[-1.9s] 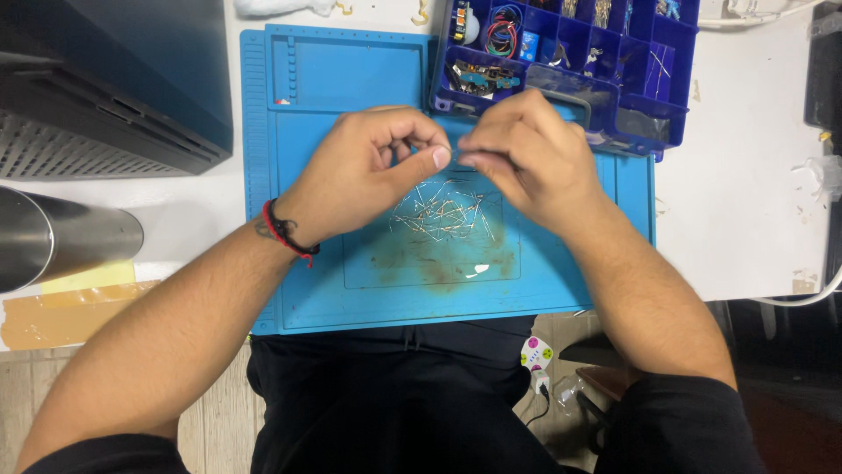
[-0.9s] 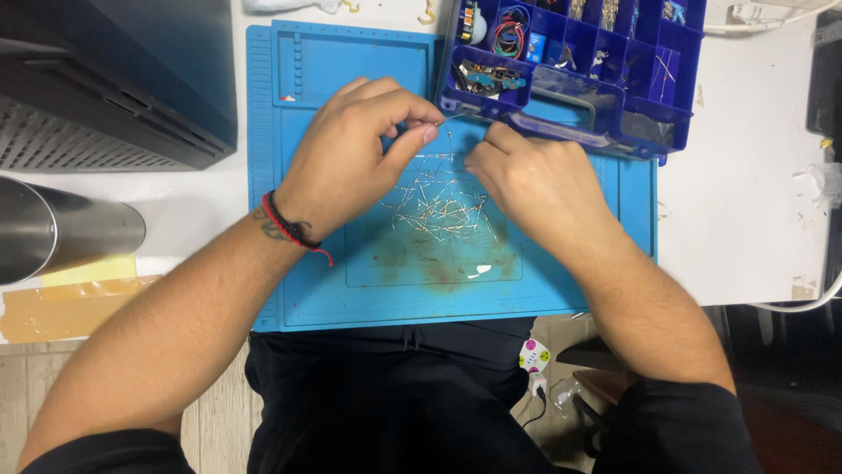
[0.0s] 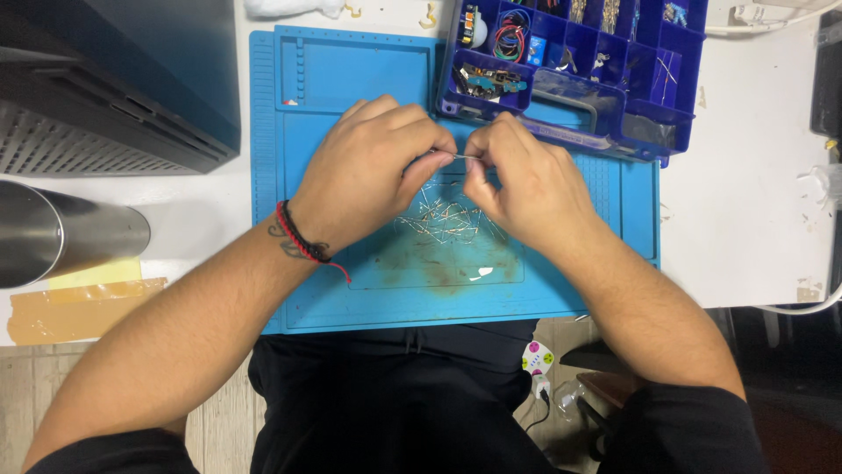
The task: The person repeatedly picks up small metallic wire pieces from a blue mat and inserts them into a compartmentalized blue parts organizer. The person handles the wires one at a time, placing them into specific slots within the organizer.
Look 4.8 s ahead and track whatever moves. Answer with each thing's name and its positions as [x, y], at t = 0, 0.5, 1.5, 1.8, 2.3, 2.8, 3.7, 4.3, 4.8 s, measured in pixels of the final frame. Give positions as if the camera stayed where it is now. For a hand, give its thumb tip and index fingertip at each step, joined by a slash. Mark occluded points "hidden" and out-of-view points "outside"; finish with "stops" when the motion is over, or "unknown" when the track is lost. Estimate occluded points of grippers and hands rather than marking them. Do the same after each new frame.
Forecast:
left hand: [447, 158]/[442, 157] [438, 143]/[432, 148] [448, 151]/[459, 150] [451, 158]/[462, 163] [446, 144]/[445, 122] [428, 164]/[423, 154] [421, 154]/[404, 154] [436, 155]/[440, 154] [448, 149]/[451, 121]
right hand: [479, 165]/[480, 155] [460, 151]/[472, 151] [467, 148]/[465, 132] [465, 152]/[462, 157] outside/[641, 3] unknown

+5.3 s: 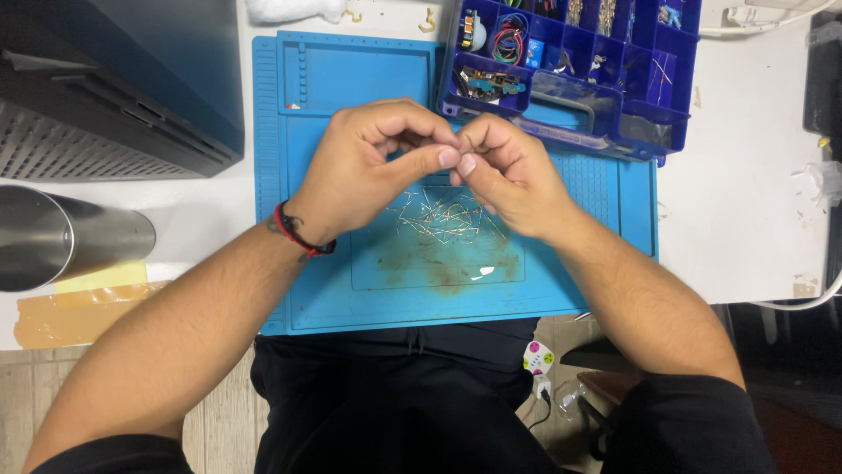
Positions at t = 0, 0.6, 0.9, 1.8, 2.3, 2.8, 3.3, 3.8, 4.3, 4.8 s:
left hand: [456, 155]/[455, 148] [441, 133]/[445, 122] [416, 159]/[411, 142] [408, 153]/[407, 159] [420, 150]/[418, 160] [454, 148]/[456, 150] [456, 148]/[459, 147] [457, 152]/[471, 147] [457, 146]/[465, 128] [446, 140]/[449, 128]
right hand: [460, 159]/[461, 162] [587, 40]/[591, 42] outside/[643, 2] [499, 178]/[510, 173] [486, 161]/[492, 158] [473, 150]/[468, 125] [472, 146]/[476, 140] [465, 154]/[469, 145] [595, 13]/[626, 2] outside

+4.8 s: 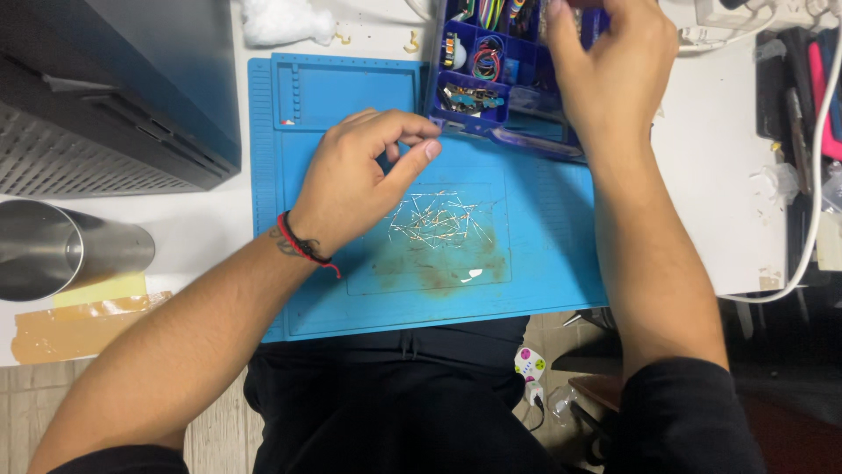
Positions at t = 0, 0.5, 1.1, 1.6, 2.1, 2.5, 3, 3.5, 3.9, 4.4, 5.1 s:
thin metal wire pieces: hidden hidden hidden [435, 159] [443, 148] stops
left hand: [434, 149]/[436, 138] [429, 140]/[429, 130] [446, 187]/[438, 166] [424, 167]/[424, 168] [430, 159]/[434, 152] [431, 135]/[432, 126] [438, 155]/[440, 140] [432, 147]/[435, 135] [432, 141]/[439, 121] [434, 144]/[433, 137] [443, 156]/[437, 151]
right hand: [556, 7]/[563, 12] [455, 249]/[444, 197] [441, 195]/[446, 184] [444, 167]/[448, 154] [449, 153]/[455, 135] [459, 143]/[452, 139] [451, 144]/[458, 135] [454, 143]/[455, 144] [447, 147]/[457, 144] [454, 137]/[455, 138] [457, 141]/[459, 138]

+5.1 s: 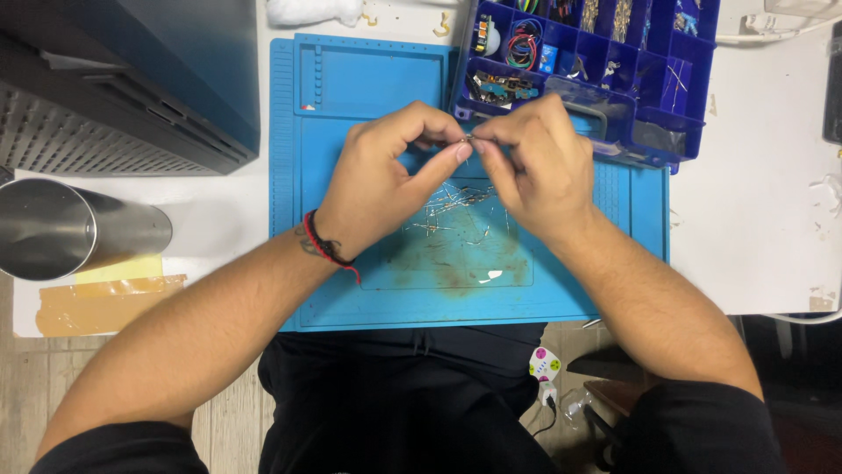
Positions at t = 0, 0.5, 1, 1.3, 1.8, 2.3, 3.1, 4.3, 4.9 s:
thin metal wire pieces: hidden hidden hidden hidden hidden hidden hidden [474, 185] [467, 135]
left hand: [467, 149]/[460, 144] [461, 153]/[455, 149] [447, 140]/[451, 141] [446, 136]/[456, 128] [446, 139]/[460, 135] [460, 155]/[471, 148] [451, 142]/[450, 133] [469, 204]/[460, 184] [443, 145]/[439, 147]
right hand: [483, 133]/[485, 131] [475, 133]/[478, 128] [477, 128]/[479, 129] [477, 129]/[483, 131] [474, 127]/[472, 127] [472, 146]/[475, 136] outside/[668, 5] [491, 190]/[498, 181] [501, 169]/[503, 168]

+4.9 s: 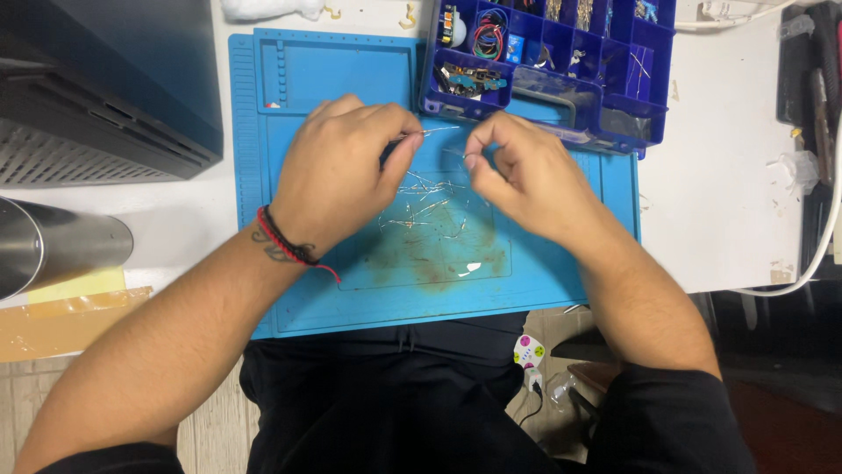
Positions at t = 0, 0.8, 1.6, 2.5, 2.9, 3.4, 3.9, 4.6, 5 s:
thin metal wire pieces: [438, 130] [442, 151] [404, 139] [413, 146] [447, 149] [439, 138] [432, 141] [440, 146] [586, 10]
left hand: [415, 141]/[411, 143] [434, 154]/[444, 151] [419, 139]/[427, 142] [440, 152]/[444, 160] [431, 155]/[442, 129] [424, 145]/[432, 137] [424, 147]/[425, 130] [421, 148]/[429, 143] [423, 134]/[416, 117]
right hand: [474, 163]/[476, 162] [455, 165]/[454, 152] [464, 221]/[463, 226] [492, 135]/[506, 92] [454, 151]/[455, 139] [455, 136]/[449, 134] [450, 135]/[445, 137] [450, 136]/[451, 141] [587, 21]/[592, 12]

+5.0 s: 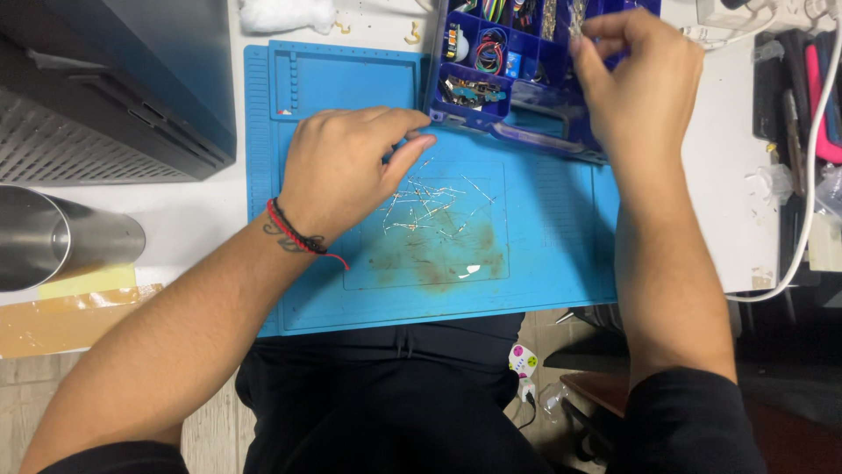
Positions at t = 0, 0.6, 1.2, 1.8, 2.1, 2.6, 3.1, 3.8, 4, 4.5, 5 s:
thin metal wire pieces: hidden hidden hidden hidden hidden hidden [430, 190] [495, 123] [570, 15] hidden hidden
left hand: [429, 140]/[422, 125] [423, 151]/[404, 153] [421, 173]/[407, 169] [378, 143]/[370, 141] [388, 155]/[378, 156] [412, 173]/[401, 184] [404, 162]/[395, 166] [396, 151]/[393, 149] [399, 153]/[394, 154] [399, 159]/[391, 163] [416, 183]/[412, 180]
right hand: [578, 41]/[583, 33] [517, 113]/[522, 110] [484, 182]/[489, 181] [440, 169]/[431, 161] [439, 170]/[441, 165] [457, 175]/[456, 164] [431, 202]/[437, 185] [510, 125]/[510, 124] [575, 30]/[577, 40] [527, 148]/[522, 144] [511, 196]/[517, 189]

